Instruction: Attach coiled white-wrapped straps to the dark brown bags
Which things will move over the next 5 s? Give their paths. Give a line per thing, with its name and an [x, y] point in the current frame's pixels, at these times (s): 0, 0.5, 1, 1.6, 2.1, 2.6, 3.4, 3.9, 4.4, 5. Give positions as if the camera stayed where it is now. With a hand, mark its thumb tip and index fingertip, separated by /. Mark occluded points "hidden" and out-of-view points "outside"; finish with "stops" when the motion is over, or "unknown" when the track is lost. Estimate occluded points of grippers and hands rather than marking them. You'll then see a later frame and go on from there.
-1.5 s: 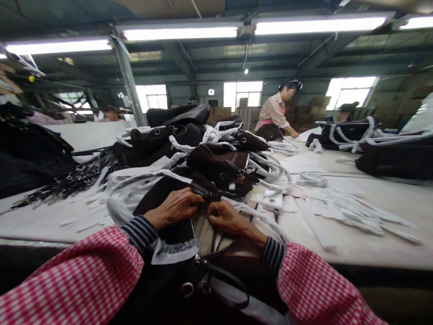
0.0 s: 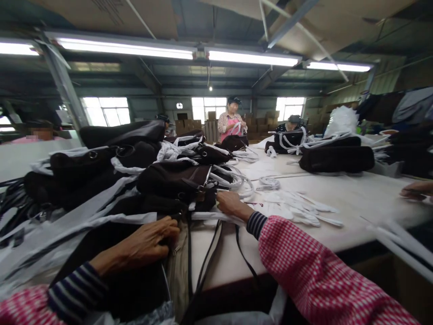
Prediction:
dark brown bag with white-wrapped handles: [132, 275] [126, 284] [126, 286] [118, 298] [116, 298] [118, 300] [120, 303] [121, 298] [132, 263] [139, 250]
left hand: [162, 249]/[169, 248] [167, 253]/[165, 253] [166, 253]/[164, 254] [153, 254]/[161, 254] [156, 254]/[163, 258] unknown
right hand: [220, 203]/[219, 204] [216, 202]/[216, 200] [222, 200]/[220, 200] [174, 238]/[176, 245] [166, 242]/[166, 241] [164, 243]/[166, 240] [169, 259]/[171, 259] [172, 236]/[174, 236] [170, 236]/[173, 231] [213, 196]/[213, 199]

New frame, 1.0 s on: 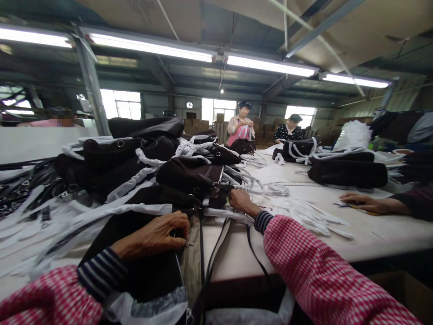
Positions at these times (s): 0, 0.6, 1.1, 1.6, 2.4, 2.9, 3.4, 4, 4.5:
dark brown bag with white-wrapped handles: [152, 266] [146, 276] [144, 275] [144, 278] [143, 281] [145, 277] [152, 248] [157, 237] [161, 227]
left hand: [187, 242]/[184, 243] [175, 241]/[182, 242] [177, 242]/[184, 246] unknown
right hand: [233, 200]/[231, 200] [194, 229]/[195, 235] [184, 232]/[183, 231] [181, 233]/[183, 231] [186, 248]/[188, 248] [188, 228]/[189, 228] [185, 228]/[188, 224] [229, 194]/[228, 197] [253, 195]/[252, 194]

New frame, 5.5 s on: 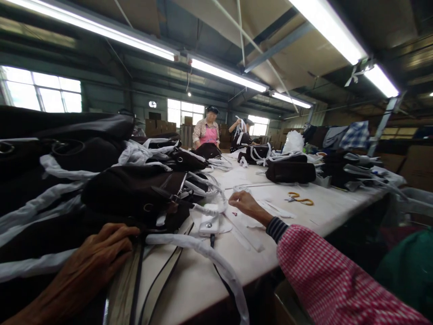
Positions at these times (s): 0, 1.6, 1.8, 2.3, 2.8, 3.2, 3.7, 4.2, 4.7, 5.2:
dark brown bag with white-wrapped handles: [78, 289] [93, 264] [68, 291] outside outside outside outside outside outside outside
coiled white-wrapped strap: [241, 190] hidden hidden [155, 219] [157, 223] [157, 220] [154, 221] [161, 222] stops
left hand: [126, 246]/[131, 255] [119, 253]/[128, 256] [126, 248]/[131, 255] [133, 252]/[130, 259] [132, 254]/[129, 261] [133, 262]/[126, 271] [131, 257]/[125, 266] [127, 257]/[124, 265] [133, 250]/[128, 254] [132, 255]/[131, 261]

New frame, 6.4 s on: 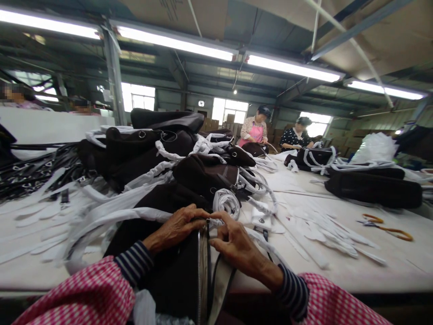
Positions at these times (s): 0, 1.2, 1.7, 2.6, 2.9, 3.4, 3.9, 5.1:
left hand: [207, 221]/[214, 218] [206, 221]/[211, 223] [206, 221]/[211, 224] [207, 220]/[210, 221] [206, 220]/[205, 223] [207, 214]/[203, 219] [210, 228]/[202, 237] [195, 228]/[199, 227]
right hand: [215, 242]/[208, 220] [209, 241]/[209, 225] [207, 244]/[209, 228] [213, 233]/[210, 222] [213, 231]/[209, 220] [207, 226]/[201, 221] [221, 237]/[222, 243] [209, 232]/[210, 235]

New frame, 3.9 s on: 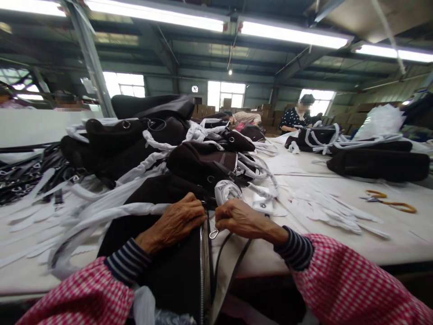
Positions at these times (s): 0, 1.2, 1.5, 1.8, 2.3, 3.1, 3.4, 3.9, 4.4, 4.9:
dark brown bag with white-wrapped handles: [173, 262] [170, 261] [168, 263] [171, 262] [174, 258] [174, 263] [173, 262] [169, 265] [175, 239] [171, 252]
left hand: [208, 218]/[201, 227] [193, 219]/[198, 217] [193, 219]/[197, 218] [198, 220]/[200, 222] [196, 208]/[196, 213] [193, 210]/[195, 214] [193, 210]/[195, 214] [190, 217]/[197, 217] [199, 209]/[193, 212] [196, 212]/[194, 213]
right hand: [220, 226]/[222, 232] [208, 221]/[210, 224] [209, 220]/[209, 224] [209, 221]/[210, 224] [209, 218]/[211, 223] [200, 221]/[203, 223] [200, 220]/[204, 222] stops

